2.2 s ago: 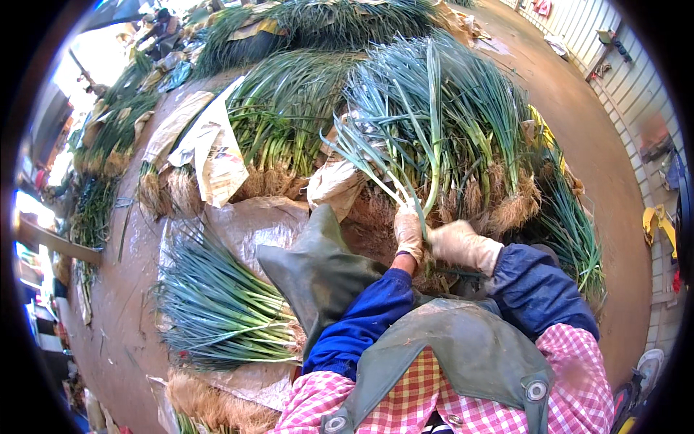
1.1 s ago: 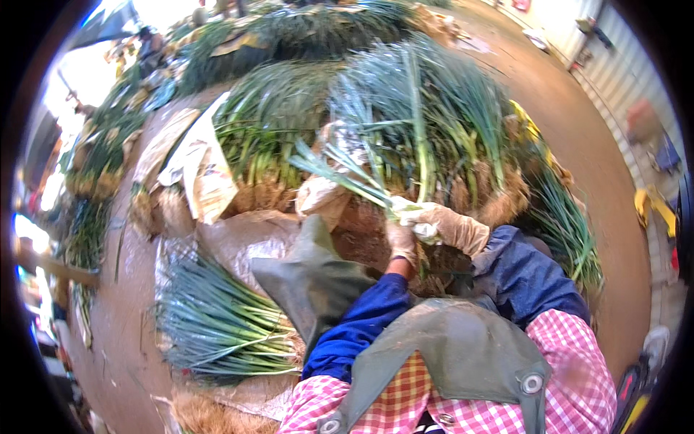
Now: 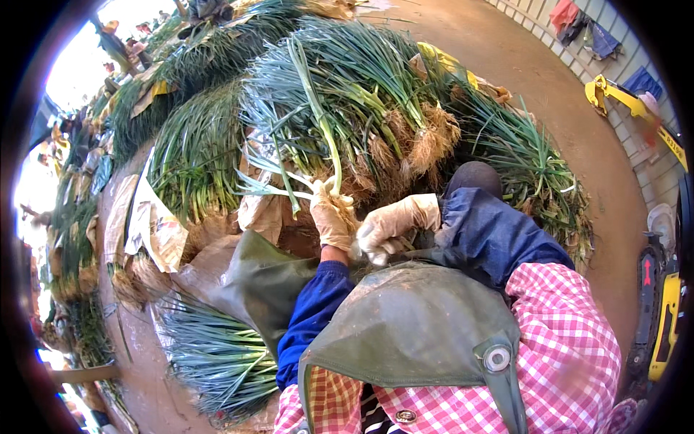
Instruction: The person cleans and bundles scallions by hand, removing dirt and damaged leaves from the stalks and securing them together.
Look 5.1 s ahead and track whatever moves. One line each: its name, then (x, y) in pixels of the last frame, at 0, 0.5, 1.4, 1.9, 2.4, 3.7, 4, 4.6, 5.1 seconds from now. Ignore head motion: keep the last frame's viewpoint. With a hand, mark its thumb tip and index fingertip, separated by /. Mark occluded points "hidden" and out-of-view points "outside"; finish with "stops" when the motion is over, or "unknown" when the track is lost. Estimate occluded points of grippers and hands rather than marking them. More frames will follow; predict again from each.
bunch of scallions: (308, 179) (305, 179) (318, 181) (301, 173) (316, 164) (323, 163) (319, 171) stops
scallion with roots: hidden hidden hidden (414, 88) (399, 57) (333, 149) (334, 161) (325, 154) (330, 148)
left hand: (325, 179)/(339, 178) (336, 185)/(347, 178) (344, 188)/(355, 188) (315, 176)/(325, 174) (366, 181)/(370, 174) (364, 172)/(374, 168) (363, 182)/(372, 178) (366, 181)/(371, 178) (358, 177)/(362, 171)
right hand: (368, 238)/(371, 244) (318, 153)/(313, 164) (342, 174)/(338, 180) (406, 187)/(409, 178) (409, 81)/(417, 85) (381, 112)/(385, 118) (377, 106)/(384, 98) (345, 107)/(340, 123) (348, 133)/(344, 143)

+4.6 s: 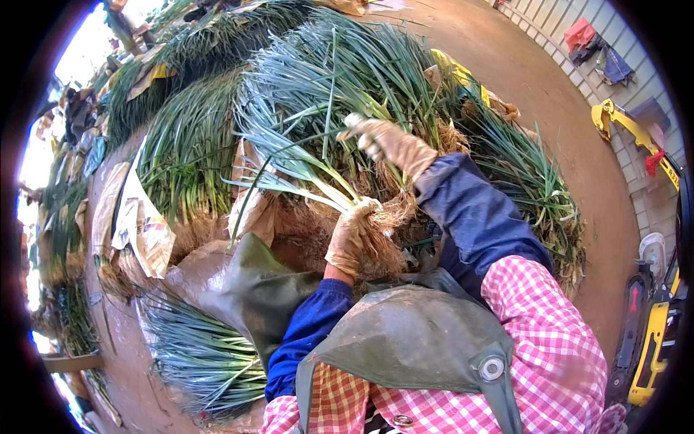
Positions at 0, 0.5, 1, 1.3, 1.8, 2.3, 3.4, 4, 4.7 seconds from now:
bunch of scallions: (323, 188) (319, 187) (311, 188) (308, 186) (303, 189) (317, 188) (311, 189) (328, 186) (338, 186)
loose scallion leaves: hidden hidden (341, 129) (321, 160) (353, 114) (328, 161) (330, 124) (352, 126) (579, 135)
left hand: (368, 205)/(374, 202) (359, 200)/(365, 193) (345, 196)/(354, 188) (341, 200)/(349, 192) (335, 191)/(346, 179) (362, 199)/(361, 193) (349, 204)/(348, 191) (372, 209)/(376, 197) (387, 203)/(401, 202)
right hand: (353, 121)/(345, 137) (354, 152)/(348, 161) (354, 157)/(348, 159) (336, 183)/(338, 187) (368, 145)/(364, 155) (341, 190)/(350, 187) (348, 172)/(337, 174) (343, 165)/(330, 167) (572, 153)/(569, 148)

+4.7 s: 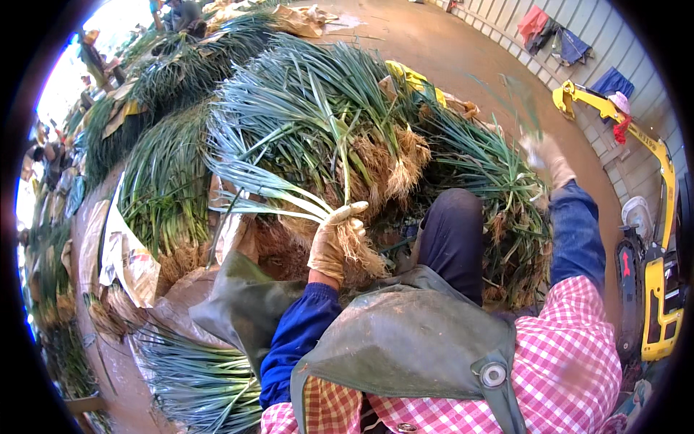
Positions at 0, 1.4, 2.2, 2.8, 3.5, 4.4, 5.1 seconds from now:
bunch of scallions: (298, 202) (274, 225) (270, 231) (274, 229) (273, 232) (281, 222) (282, 225)
loose scallion leaves: hidden hidden (282, 162) (238, 207) (285, 222) hidden hidden
left hand: (345, 210)/(358, 207) (312, 233)/(331, 221) (307, 228)/(310, 226) (309, 229)/(317, 223) (302, 230)/(306, 224) (325, 233)/(321, 229) (324, 233)/(321, 229)
right hand: (518, 129)/(515, 126) (300, 193)/(287, 208) (304, 198)/(305, 197) (285, 195)/(278, 187) (320, 220)/(323, 219) (305, 223)/(313, 228) (325, 228)/(336, 229)

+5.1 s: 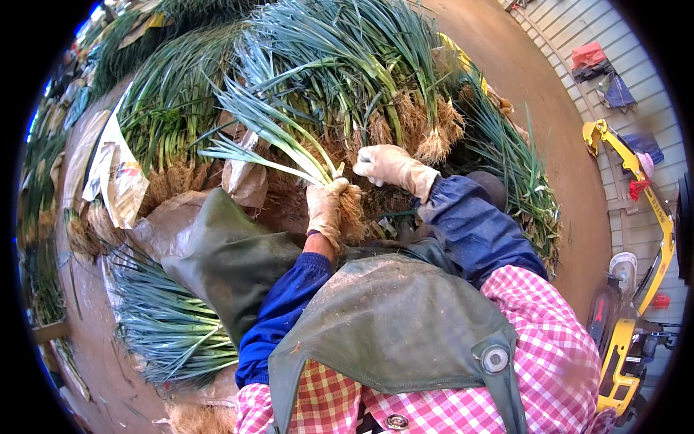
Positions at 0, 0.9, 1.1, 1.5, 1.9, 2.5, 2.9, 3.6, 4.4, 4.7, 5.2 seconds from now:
bunch of scallions: (303, 158) (297, 159) (301, 165) (292, 159) (292, 127) (299, 143) (306, 146) (292, 152) (290, 153) (298, 151) (299, 157)
scallion with roots: hidden hidden (388, 74) (388, 74) (388, 74) (356, 79) (301, 112) (284, 124) hidden hidden hidden
left hand: (346, 180)/(343, 174) (334, 183)/(337, 178) (333, 185)/(339, 179) (329, 166)/(348, 160) (334, 155)/(348, 156) (340, 157)/(351, 145) (353, 168)/(356, 164) (340, 168)/(343, 168) (335, 160)/(340, 157) (345, 163)/(347, 160) (342, 167)/(341, 159)
right hand: (349, 174)/(359, 178) (329, 178)/(324, 171) (339, 182)/(338, 175) (341, 181)/(335, 182) (384, 118)/(384, 111) (364, 106)/(358, 110) (313, 131)/(321, 129) (310, 129)/(308, 122) (515, 130)/(504, 131) (464, 127)/(461, 130) (327, 138)/(322, 146)

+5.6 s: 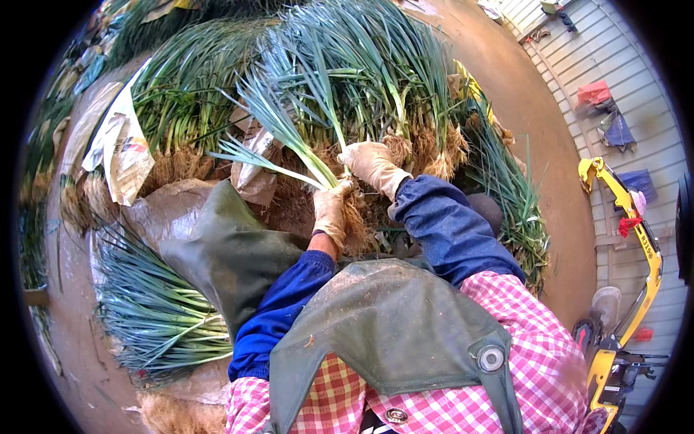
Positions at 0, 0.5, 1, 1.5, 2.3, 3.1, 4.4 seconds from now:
bunch of scallions: (312, 163) (308, 166) (293, 166) (299, 163) (325, 135) (316, 153) (321, 158)
scallion with roots: (397, 100) (397, 100) (397, 100) (397, 100) (400, 79) (333, 130) hidden
left hand: (348, 181)/(349, 179) (344, 181)/(342, 178) (333, 180)/(333, 176) (328, 171)/(340, 174) (360, 168)/(368, 160) (346, 171)/(354, 164) (359, 178)/(366, 171)
right hand: (341, 158)/(350, 158) (375, 237)/(375, 234) (355, 205)/(357, 211) (334, 169)/(337, 178) (401, 117)/(410, 123) (369, 150)/(359, 156) (342, 119)/(335, 131)

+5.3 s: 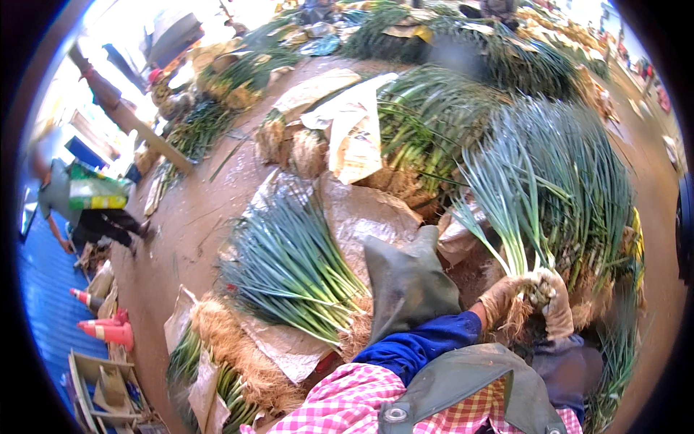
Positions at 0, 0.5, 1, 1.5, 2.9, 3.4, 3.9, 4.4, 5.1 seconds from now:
bunch of scallions: (515, 250) (491, 242) (518, 258) (505, 244) (529, 252) (530, 251) (523, 251) (525, 247) (515, 247)
scallion with roots: hidden hidden (585, 261) (585, 261) (593, 246) (589, 245) (549, 247) hidden hidden
left hand: (536, 278)/(543, 283) (511, 269)/(519, 278) (530, 284)/(541, 279) (517, 269)/(529, 263) (538, 282)/(546, 275) (540, 284)/(547, 280) (527, 276)/(533, 275) (535, 270)/(543, 270) (527, 277)/(533, 276)
right hand: (545, 270)/(538, 273) (547, 322)/(540, 326) (605, 346)/(608, 340) (496, 351)/(492, 344) (584, 272)/(591, 273) (586, 267)/(585, 268) (543, 277)/(560, 259) (566, 278)/(576, 267) (531, 241)/(533, 240)

